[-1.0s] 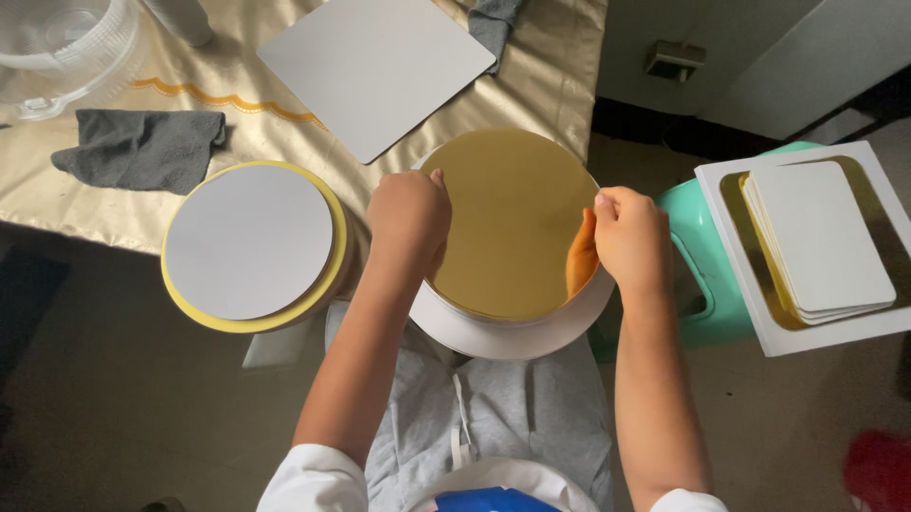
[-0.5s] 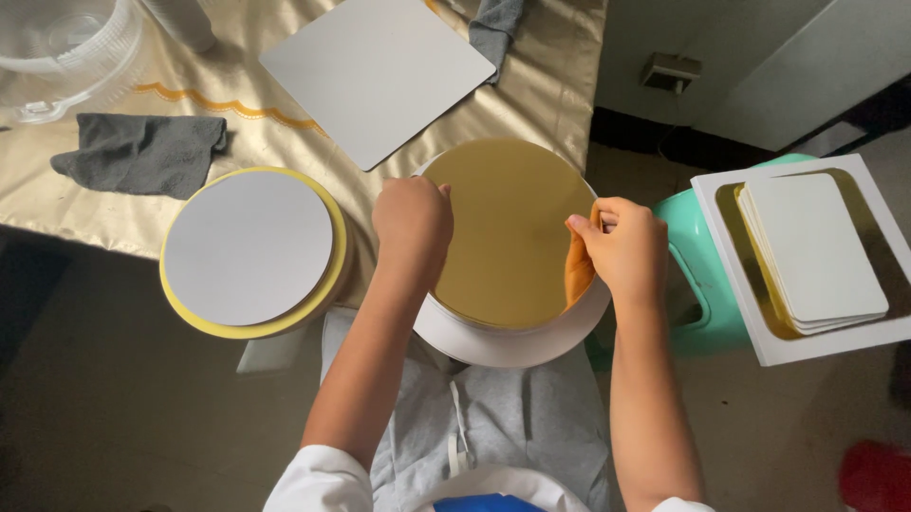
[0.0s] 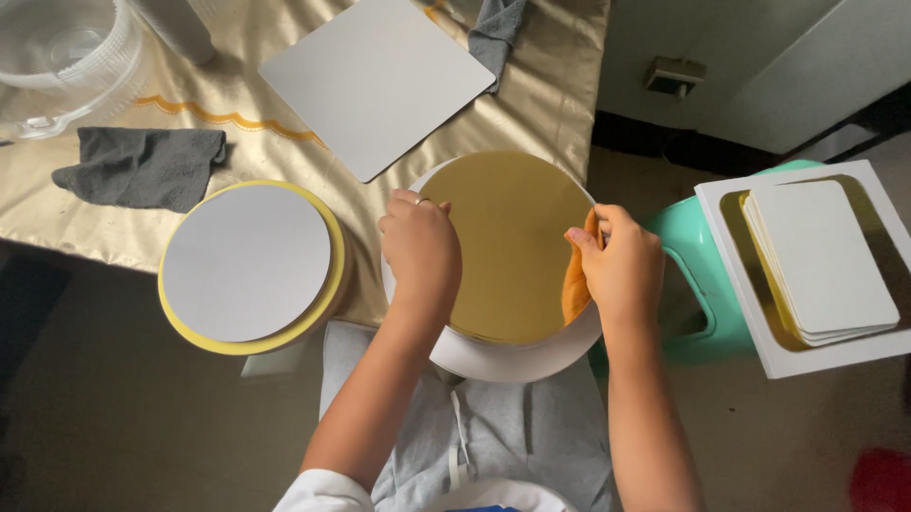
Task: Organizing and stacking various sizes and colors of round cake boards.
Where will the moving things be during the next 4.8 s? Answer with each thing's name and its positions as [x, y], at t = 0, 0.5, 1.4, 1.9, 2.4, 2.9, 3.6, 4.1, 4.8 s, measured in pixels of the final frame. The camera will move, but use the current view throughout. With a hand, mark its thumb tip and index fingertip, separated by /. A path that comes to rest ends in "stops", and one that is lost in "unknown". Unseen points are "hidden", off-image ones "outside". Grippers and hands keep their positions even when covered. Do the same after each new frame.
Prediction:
round gold cake board stack: [504, 247] [507, 246] [507, 247] [509, 246] [509, 246] [508, 246] [511, 247] [520, 244] [538, 250]
left hand: [446, 204]/[405, 208] [446, 207]/[404, 203] [449, 208]/[413, 208] [450, 207]/[419, 208] [451, 207]/[421, 208] [451, 206]/[422, 208] [452, 210]/[414, 204] [449, 197]/[416, 194] [223, 357]/[180, 352]
right hand: [569, 229]/[595, 209] [585, 231]/[597, 208] [581, 231]/[593, 207] [588, 231]/[600, 209] [589, 230]/[599, 210] [589, 229]/[599, 211] [587, 231]/[596, 210] [604, 224]/[615, 204] [369, 378]/[377, 321]

